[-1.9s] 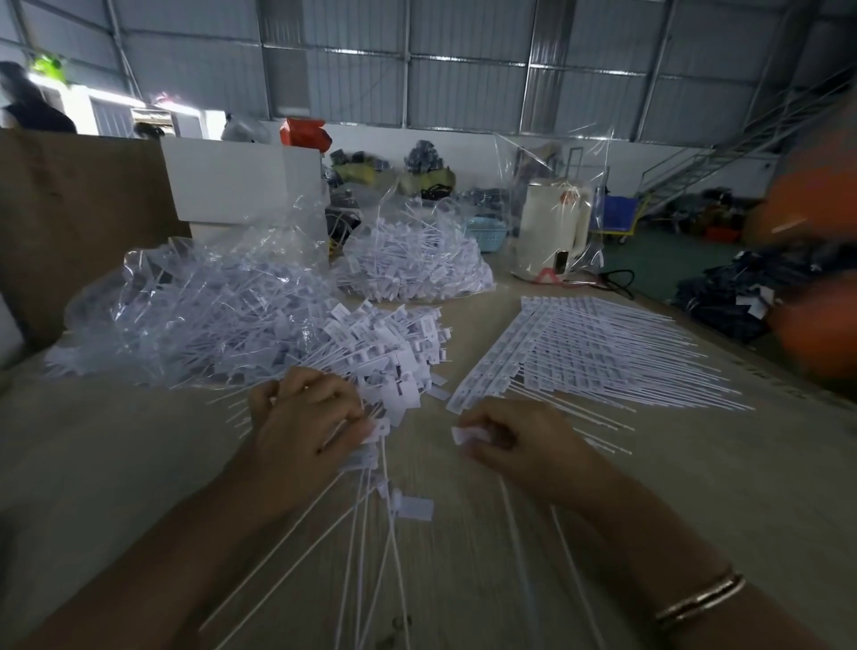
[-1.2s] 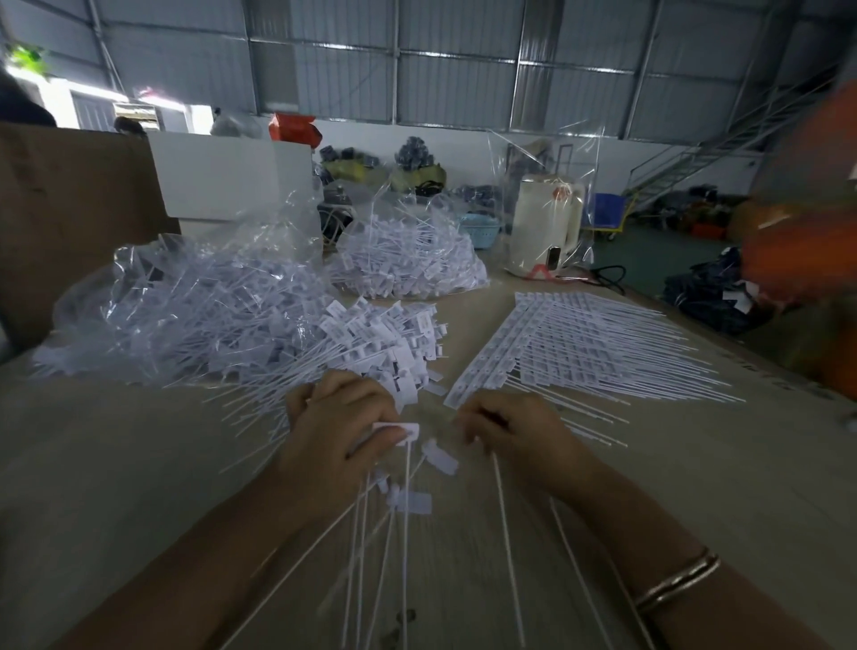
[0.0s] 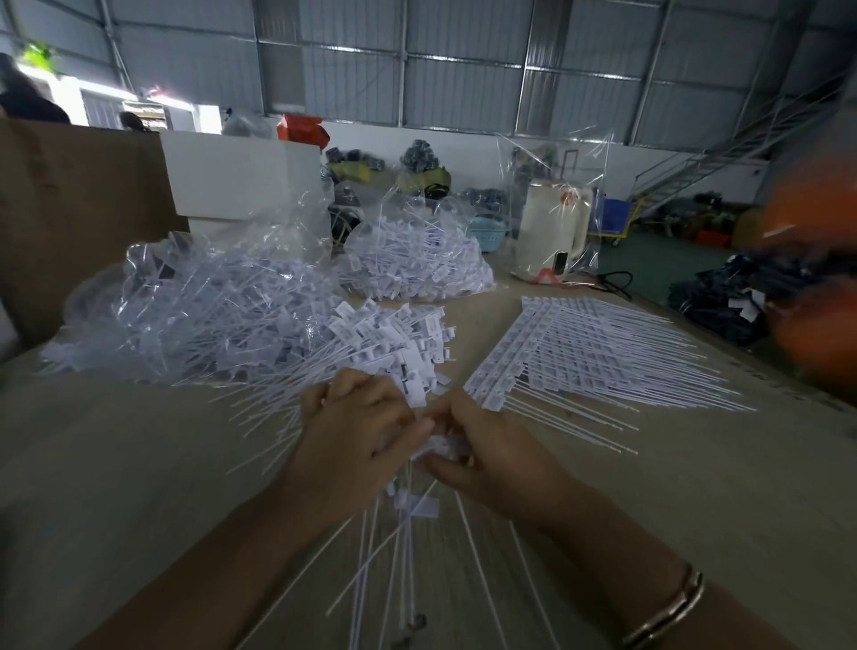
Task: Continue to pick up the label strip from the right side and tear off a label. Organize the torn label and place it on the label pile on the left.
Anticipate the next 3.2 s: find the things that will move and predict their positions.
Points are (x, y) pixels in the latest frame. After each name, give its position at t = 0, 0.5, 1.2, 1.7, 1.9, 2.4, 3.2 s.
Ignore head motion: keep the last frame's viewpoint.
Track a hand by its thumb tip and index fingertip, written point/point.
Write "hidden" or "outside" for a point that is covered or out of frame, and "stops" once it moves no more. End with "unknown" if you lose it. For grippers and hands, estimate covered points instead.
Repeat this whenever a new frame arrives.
bunch of torn white labels: (408, 501) (408, 501) (408, 501) (391, 465) (395, 455) (406, 332) hidden
white label strip: (493, 359) (493, 359) (493, 359) (493, 359) (493, 359) (493, 359) (514, 353)
left hand: (427, 419)/(416, 437) (411, 422)/(400, 442) (382, 376)/(341, 424) (434, 508)/(386, 472) (411, 476)/(385, 462) (377, 369)/(388, 366) (482, 384)/(478, 384)
right hand: (412, 459)/(419, 422) (439, 453)/(431, 428) (457, 401)/(451, 421) (446, 476)/(398, 482) (471, 437)/(425, 441) (519, 399)/(483, 400) (519, 402)/(498, 417)

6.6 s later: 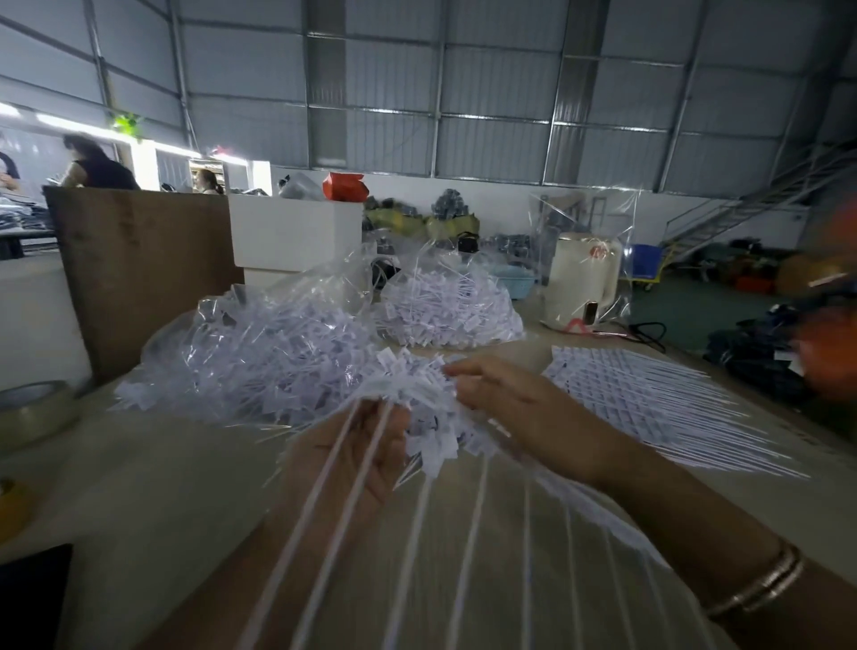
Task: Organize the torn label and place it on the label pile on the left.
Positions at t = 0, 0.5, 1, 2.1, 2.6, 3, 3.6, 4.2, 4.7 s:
white label strip: (516, 449) (635, 534) (616, 531) (628, 530) (668, 539) (627, 532) (641, 540) (617, 542) (474, 497)
right hand: (461, 373)/(439, 370) (424, 505)/(444, 490) (446, 482)/(436, 498) (448, 509)/(448, 500) (484, 482)/(483, 480) (435, 513)/(444, 475) (454, 513)/(460, 507) (430, 526)/(433, 461) (442, 511)/(448, 484)

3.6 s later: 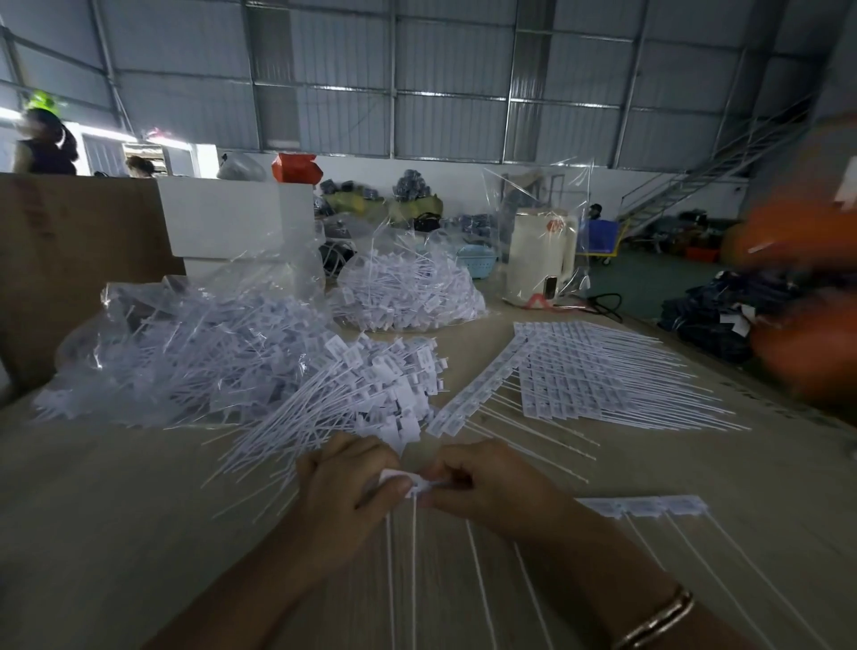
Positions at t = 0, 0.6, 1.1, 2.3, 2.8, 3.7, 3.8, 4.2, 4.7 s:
white label strip: (596, 507) (574, 511) (433, 480) (561, 504) (433, 486) (448, 476) (434, 486) (443, 485) (446, 488)
left hand: (410, 477)/(400, 488) (411, 468)/(407, 472) (378, 458)/(380, 475) (386, 455)/(388, 450) (386, 467)/(382, 483) (385, 457)/(388, 463) (397, 455)/(398, 456) (399, 463)/(391, 475) (406, 474)/(394, 489)
right hand: (413, 499)/(418, 492) (389, 515)/(389, 447) (401, 498)/(406, 470) (393, 506)/(394, 468) (415, 497)/(419, 477) (415, 495)/(409, 467) (392, 507)/(391, 447) (417, 506)/(422, 467) (426, 479)/(430, 492)

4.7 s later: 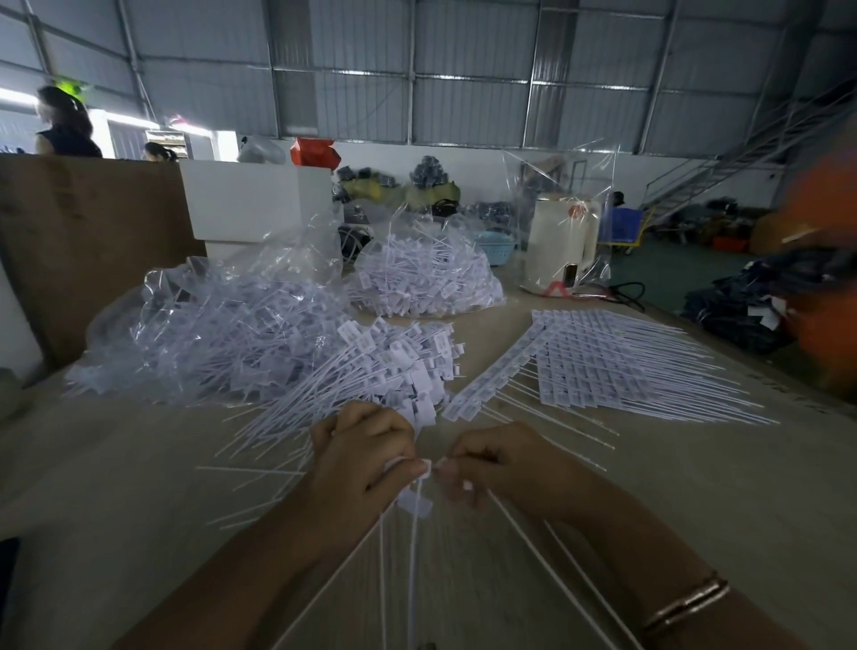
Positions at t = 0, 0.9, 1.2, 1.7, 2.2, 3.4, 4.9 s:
white label strip: (462, 472) (448, 463) (450, 464) (474, 462) (442, 461) (450, 452) hidden
bunch of torn white labels: (412, 501) (412, 501) (412, 501) (412, 501) (412, 501) (412, 501) (398, 482)
left hand: (422, 456)/(410, 471) (414, 440)/(412, 453) (431, 446)/(428, 465) (414, 441)/(403, 458) (412, 430)/(415, 433) (395, 420)/(411, 424) (421, 482)/(323, 515)
right hand: (442, 462)/(446, 475) (406, 475)/(418, 422) (403, 478)/(412, 424) (450, 441)/(458, 459) (409, 474)/(416, 425) (424, 467)/(427, 425) (453, 475)/(441, 488)

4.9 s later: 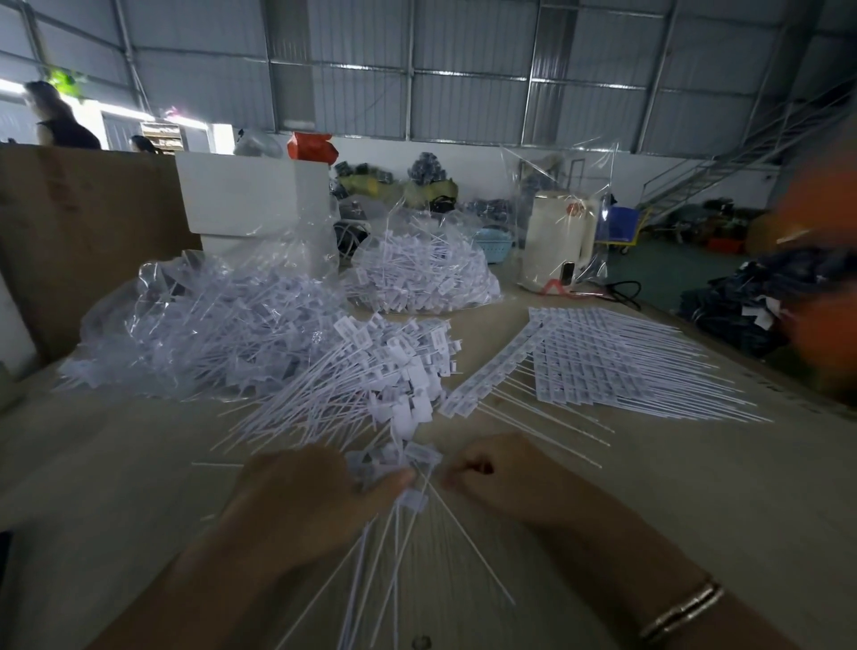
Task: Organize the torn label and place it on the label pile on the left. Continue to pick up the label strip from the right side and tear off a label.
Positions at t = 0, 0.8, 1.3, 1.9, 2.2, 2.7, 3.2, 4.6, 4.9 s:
bunch of torn white labels: (395, 476) (382, 413) (371, 365) hidden hidden hidden hidden hidden hidden
white label strip: (495, 367) (495, 367) (495, 367) (476, 389) (480, 380) (458, 325) (419, 379) (586, 456) (611, 479)
left hand: (417, 477)/(319, 509) (374, 439)/(370, 444) (353, 376)/(324, 327) (403, 379)/(390, 328) (432, 383)/(433, 356) (441, 345)/(433, 317) (407, 358)/(404, 394) (422, 435)/(415, 450) (423, 450)/(407, 459)
right hand: (449, 470)/(436, 483) (488, 427)/(455, 430) (478, 437)/(445, 445) (495, 379)/(468, 370) (494, 373)/(475, 365) (492, 294)/(484, 302) (428, 364)/(424, 333) (420, 450)/(432, 438) (424, 460)/(430, 471)

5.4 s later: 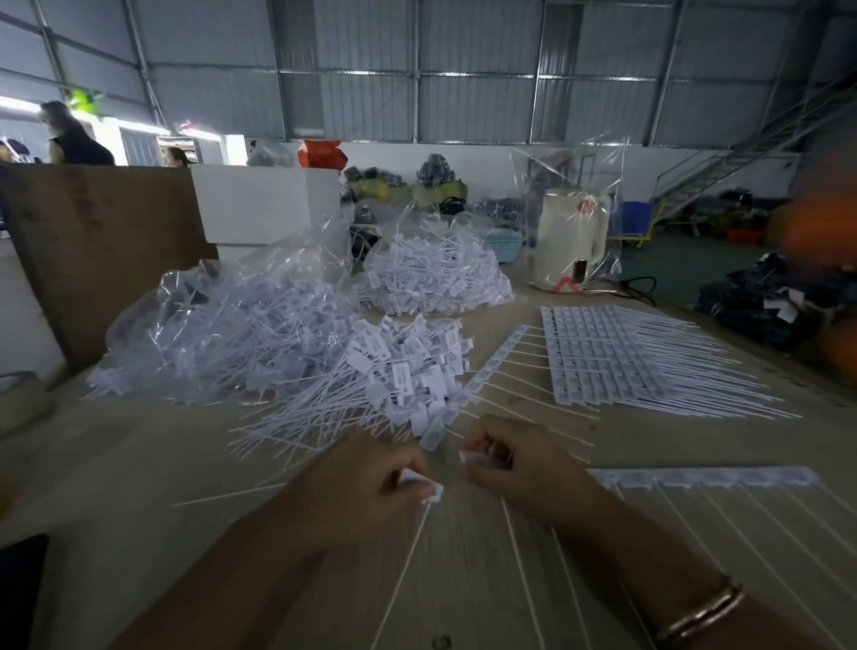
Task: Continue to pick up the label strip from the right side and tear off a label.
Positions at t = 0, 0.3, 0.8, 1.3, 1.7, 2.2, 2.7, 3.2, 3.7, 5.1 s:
white label strip: (649, 477) (642, 478) (624, 479) (627, 477) (602, 468) (620, 464) (592, 461) (613, 467) (478, 463) (472, 456)
left hand: (439, 487)/(431, 485) (446, 470)/(438, 462) (433, 456)/(412, 481) (417, 449)/(419, 453) (427, 451)/(419, 467) (405, 445)/(419, 443) (434, 460)/(431, 468) (420, 454)/(420, 442) (422, 455)/(423, 457) (439, 448)/(429, 462)
right hand: (454, 465)/(460, 457) (451, 472)/(453, 453) (452, 494)/(461, 476) (453, 473)/(453, 455) (448, 485)/(454, 462) (466, 470)/(469, 451) (454, 483)/(464, 470) (470, 468)/(477, 456) (456, 478)/(469, 460) (449, 467)/(449, 452)

